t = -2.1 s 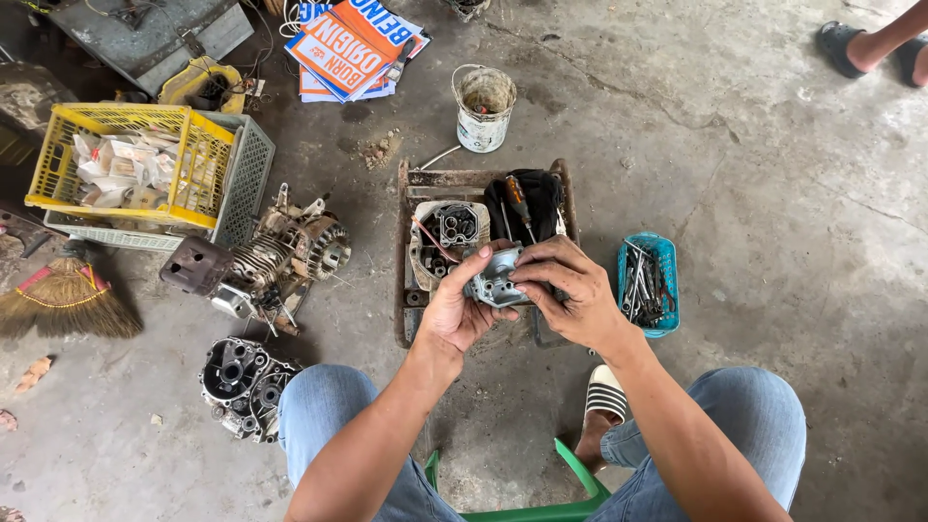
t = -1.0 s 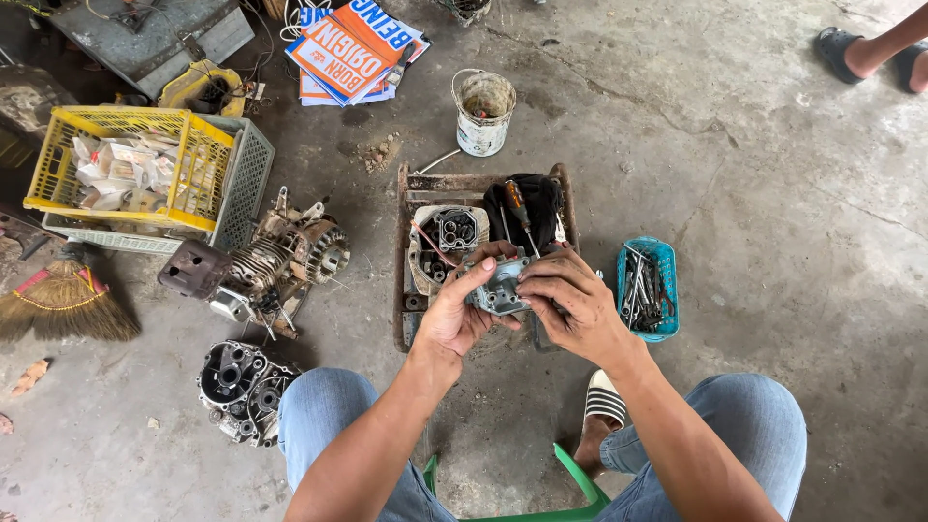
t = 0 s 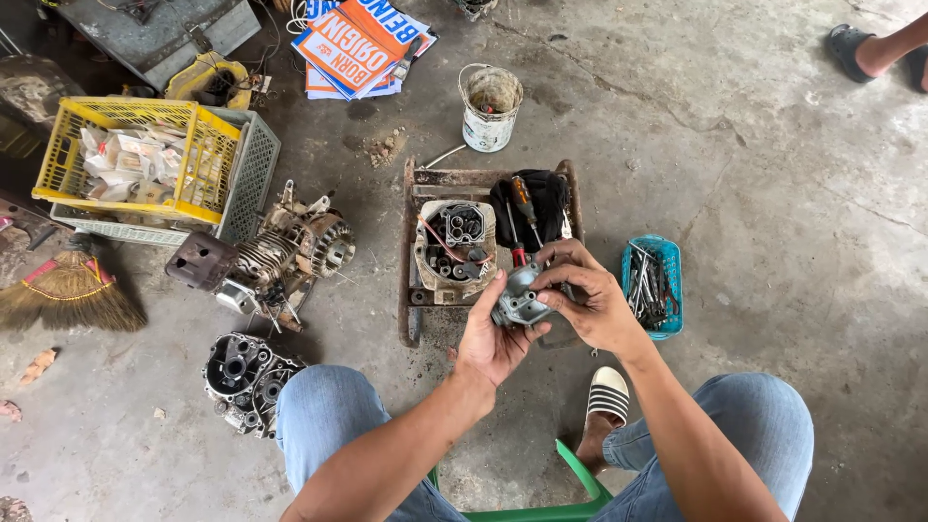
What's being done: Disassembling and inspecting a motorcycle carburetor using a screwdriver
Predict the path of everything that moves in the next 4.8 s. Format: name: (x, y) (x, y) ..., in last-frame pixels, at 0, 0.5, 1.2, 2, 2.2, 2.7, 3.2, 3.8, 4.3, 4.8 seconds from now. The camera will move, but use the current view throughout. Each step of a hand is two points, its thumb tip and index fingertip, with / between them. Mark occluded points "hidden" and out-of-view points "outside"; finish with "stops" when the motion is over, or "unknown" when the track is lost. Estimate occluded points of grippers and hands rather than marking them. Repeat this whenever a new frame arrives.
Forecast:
gray metal carburetor: (522, 296) (517, 291) (511, 287) (507, 287) (506, 269) (504, 266) (445, 251) (450, 253) (468, 265) (505, 295)
large amber-handled screwdriver: (526, 206) (526, 206) (526, 206) (526, 206) (526, 206) (526, 206) (526, 206) (519, 199) (657, 225) (676, 313)
left hand: (496, 274)/(528, 278) (495, 262)/(522, 273) (485, 260)/(514, 264) (481, 261)/(507, 258) (494, 260)/(501, 226) (533, 302)/(436, 208) (431, 233)/(412, 208) (424, 231)/(433, 213) (436, 235)/(461, 228) (489, 259)/(512, 270)
right hand: (539, 292)/(533, 288) (531, 295)/(529, 289) (523, 288)/(522, 286) (521, 288)/(516, 283) (554, 271)/(560, 239) (535, 274)/(528, 286) (579, 224)/(561, 243) (521, 221)/(537, 215) (669, 218)/(633, 181) (773, 377)/(700, 294)

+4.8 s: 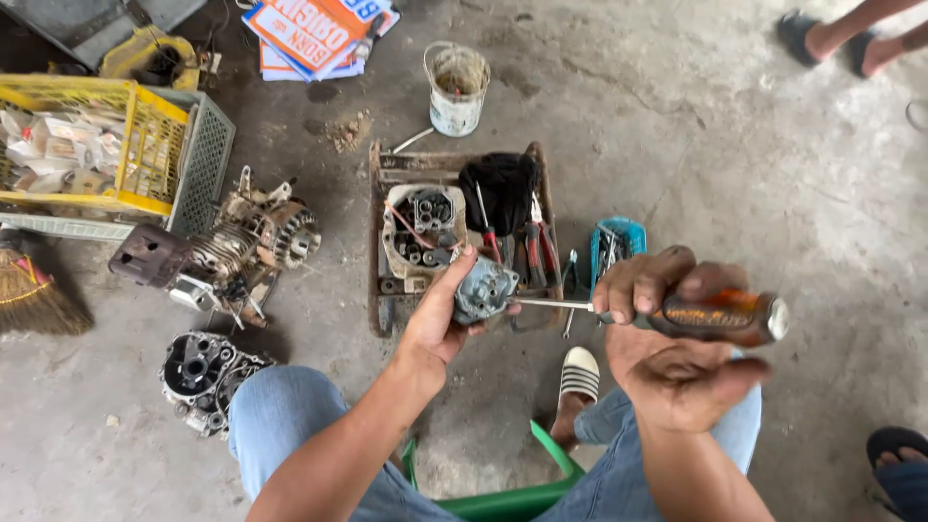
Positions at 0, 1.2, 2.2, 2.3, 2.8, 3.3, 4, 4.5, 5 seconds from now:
gray metal carburetor: (483, 289) (482, 283) (472, 263) (474, 263) (482, 274) (481, 271) (480, 269) stops
large amber-handled screwdriver: (660, 310) (601, 328) (588, 325) (584, 324) (606, 332) (596, 324) (595, 317) (589, 344) (577, 312)
left hand: (466, 252)/(490, 263) (478, 242)/(489, 256) (460, 224)/(469, 228) (459, 225)/(471, 229) (471, 233)/(487, 244) (471, 233)/(485, 243) (469, 231)/(482, 243) (465, 229)/(480, 243) (458, 228)/(472, 239)
right hand: (758, 374)/(684, 290) (657, 375)/(579, 349) (694, 366)/(628, 369) (696, 374)/(625, 374) (744, 385)/(657, 389) (722, 357)/(648, 371) (722, 347)/(645, 364) (649, 409)/(559, 366) (670, 355)/(603, 360)

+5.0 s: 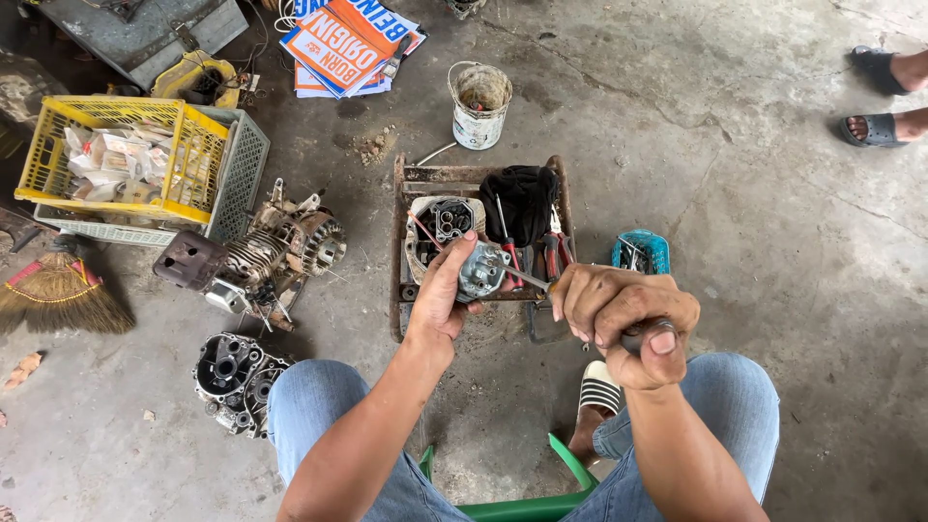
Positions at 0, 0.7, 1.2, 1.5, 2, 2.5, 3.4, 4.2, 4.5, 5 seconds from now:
large amber-handled screwdriver: (571, 297) (570, 297) (570, 301) (602, 308) (608, 288) (605, 282) (586, 321) (586, 327) (600, 315) (600, 324)
right hand: (662, 341)/(602, 351) (642, 338)/(570, 273) (571, 331)/(613, 288) (625, 319)/(649, 296) (675, 327)/(683, 274) (671, 308)/(671, 267) (619, 347)/(602, 351) (617, 354)/(603, 361) (648, 327)/(627, 337) (664, 355)/(632, 352)

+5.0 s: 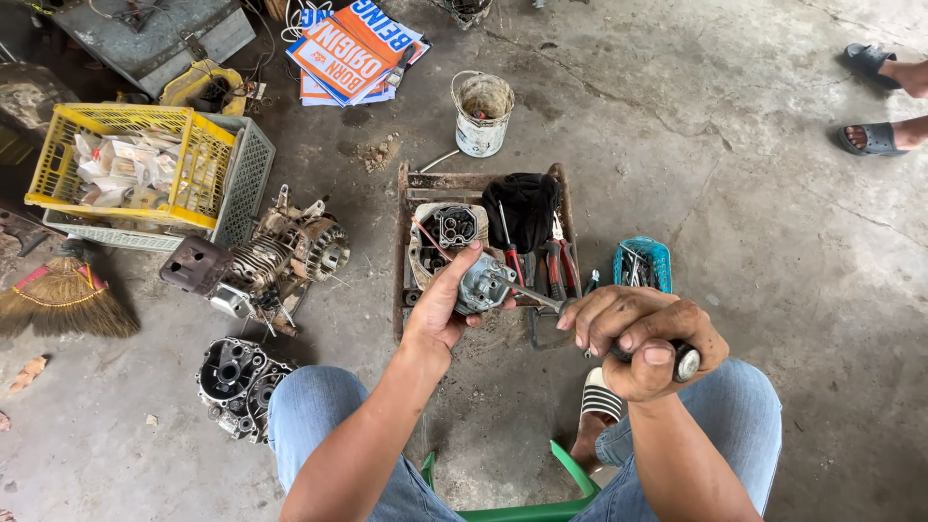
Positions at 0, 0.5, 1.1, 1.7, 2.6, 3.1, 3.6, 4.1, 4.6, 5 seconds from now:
gray metal carburetor: (486, 284) (487, 287) (490, 288) (483, 286) (479, 285) (464, 273) (460, 271) (456, 268) (437, 261) (444, 260)
large amber-handled screwdriver: (597, 322) (600, 321) (602, 317) (609, 322) (611, 323) (656, 314) (593, 236) (531, 235) (521, 236) (522, 232)
left hand: (475, 242)/(490, 258) (481, 242)/(492, 261) (484, 245)/(493, 264) (475, 249)/(482, 259) (470, 256)/(478, 248) (445, 240)/(465, 245) (433, 235)/(459, 235) (426, 232)/(454, 233) (401, 227)/(432, 226) (408, 229)/(438, 223)
right hand: (660, 351)/(630, 350) (658, 344)/(631, 348) (647, 346)/(621, 349) (640, 357)/(607, 357) (654, 379)/(623, 373) (841, 440)/(786, 359) (632, 232)/(622, 239) (540, 241)/(549, 254) (525, 248)/(539, 245) (530, 245)/(539, 239)

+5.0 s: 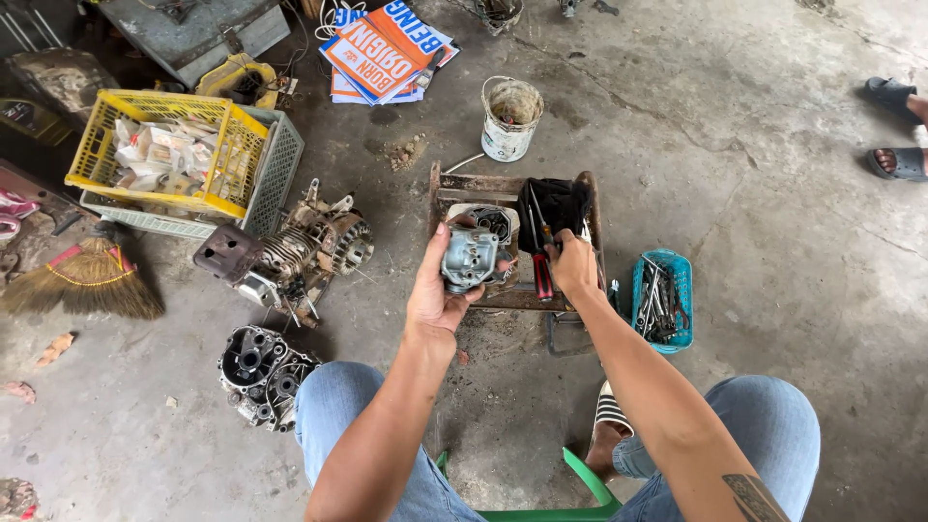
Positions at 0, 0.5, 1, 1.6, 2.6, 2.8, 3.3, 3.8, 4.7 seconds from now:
gray metal carburetor: (470, 257) (489, 246) (538, 262) (548, 266) (467, 232) (416, 215) (451, 232) stops
left hand: (437, 224)/(466, 219) (499, 265)/(451, 191) (525, 292)/(503, 213) (531, 296)/(533, 247) (447, 260)/(444, 217) (384, 227)/(410, 188) (428, 240)/(442, 203) (431, 242)/(446, 205) (435, 237)/(454, 201)
right hand: (548, 247)/(557, 242) (538, 314)/(563, 231) (527, 302)/(550, 256) (532, 301)/(565, 239) (557, 272)/(547, 234) (534, 238)/(533, 232) (490, 233)/(489, 223) (496, 234)/(498, 223) (495, 239)/(496, 219)

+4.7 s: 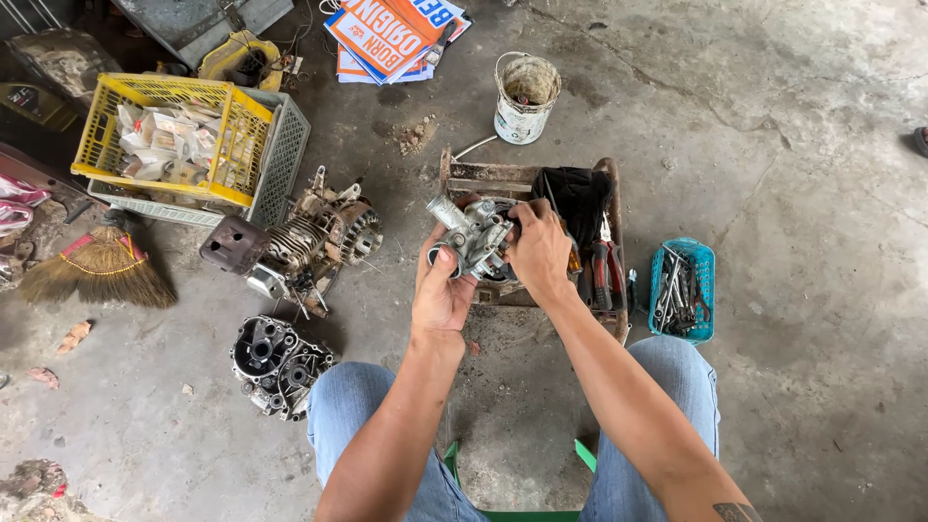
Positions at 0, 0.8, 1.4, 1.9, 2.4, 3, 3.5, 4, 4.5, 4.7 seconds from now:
gray metal carburetor: (470, 238) (459, 231) (467, 239) (471, 239) (525, 244) (542, 265) (546, 279) (544, 283) stops
left hand: (447, 246)/(467, 204) (412, 237)/(454, 210) (420, 225)/(460, 210) (465, 239)/(467, 195) (550, 304)/(517, 199) (576, 315)/(550, 256) (572, 318)/(551, 275) (575, 316)/(564, 274) (572, 323)/(560, 277) (572, 325)/(562, 278)
right hand: (511, 236)/(512, 215) (509, 215)/(518, 218) (501, 240)/(526, 222) (532, 208)/(532, 203) (573, 259)/(574, 247) (590, 256)/(585, 255) (576, 270)/(574, 268) stops

